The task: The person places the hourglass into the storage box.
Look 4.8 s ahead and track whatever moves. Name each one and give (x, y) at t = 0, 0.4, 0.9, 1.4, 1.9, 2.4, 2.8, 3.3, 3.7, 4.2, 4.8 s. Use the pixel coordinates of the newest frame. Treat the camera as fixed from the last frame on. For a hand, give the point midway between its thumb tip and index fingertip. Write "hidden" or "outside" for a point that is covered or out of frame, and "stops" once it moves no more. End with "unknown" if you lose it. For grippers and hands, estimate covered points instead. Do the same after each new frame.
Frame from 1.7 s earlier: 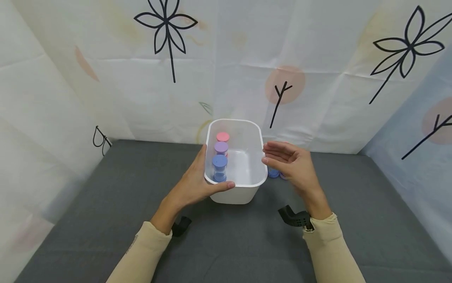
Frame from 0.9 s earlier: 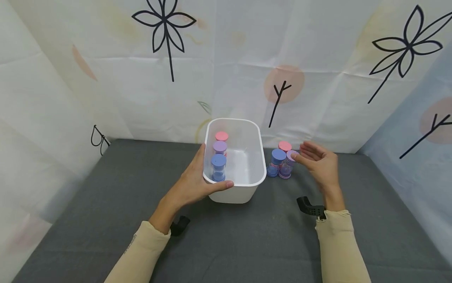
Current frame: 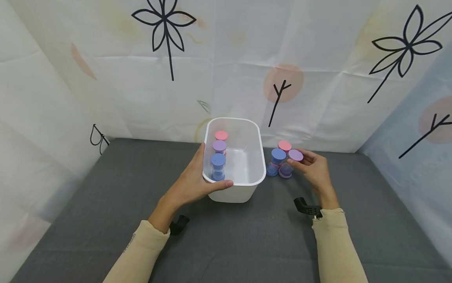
purple hourglass: (290, 164) (303, 153) (314, 147) (305, 151) (280, 160) (259, 156) (237, 166) (227, 173) (221, 175) stops
right hand: (293, 154) (307, 144) (321, 131) (305, 136) (274, 150) (247, 145) (221, 162) (215, 176) stops

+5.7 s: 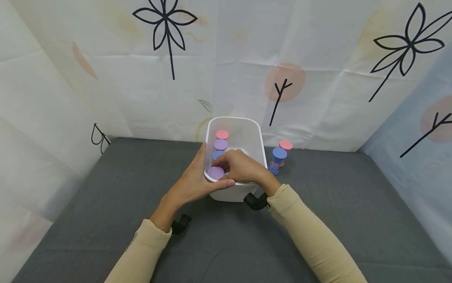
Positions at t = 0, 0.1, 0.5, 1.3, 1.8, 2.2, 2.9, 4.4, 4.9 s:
right hand: (213, 176) (214, 175) (215, 175) (222, 164) (244, 160) (247, 159) (282, 146) (271, 154) (269, 153)

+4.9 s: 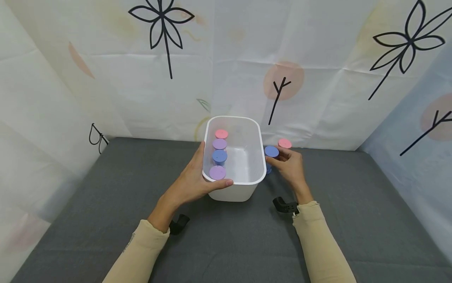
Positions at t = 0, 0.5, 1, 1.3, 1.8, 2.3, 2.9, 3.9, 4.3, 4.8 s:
blue hourglass: (270, 160) (285, 149) (308, 142) (300, 144) (282, 148) (261, 129) (249, 130) (245, 140) (242, 141) (240, 144)
right hand: (268, 153) (285, 139) (311, 126) (300, 129) (276, 136) (250, 120) (237, 121) (234, 133) (233, 136) (233, 140)

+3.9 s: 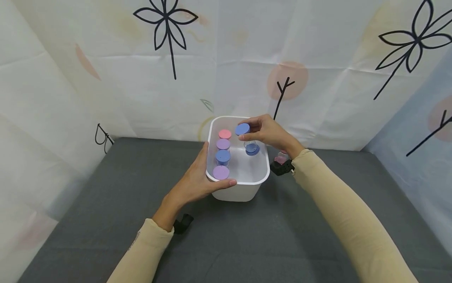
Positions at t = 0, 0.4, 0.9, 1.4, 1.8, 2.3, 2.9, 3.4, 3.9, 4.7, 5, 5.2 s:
blue hourglass: (248, 140) (245, 142) (243, 144) (237, 145) (237, 147) (235, 151) stops
right hand: (238, 134) (236, 137) (237, 140) (235, 142) (234, 145) (234, 147) (233, 140) (247, 136) (274, 138) (295, 135) (295, 139) (291, 142)

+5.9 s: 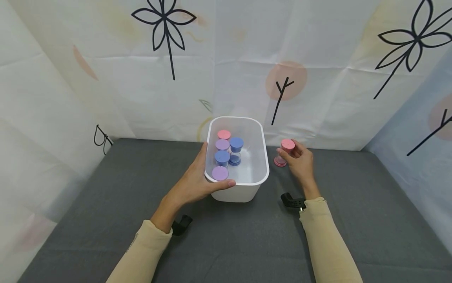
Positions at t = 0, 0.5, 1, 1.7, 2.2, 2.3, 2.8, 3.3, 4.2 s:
pink hourglass: (284, 153) (288, 150) (320, 137) (282, 146) (253, 157) (248, 160) (244, 166) (242, 166) (236, 170)
right hand: (285, 145) (290, 140) (322, 120) (277, 133) (245, 148) (240, 151) (232, 160) (231, 165) (233, 171)

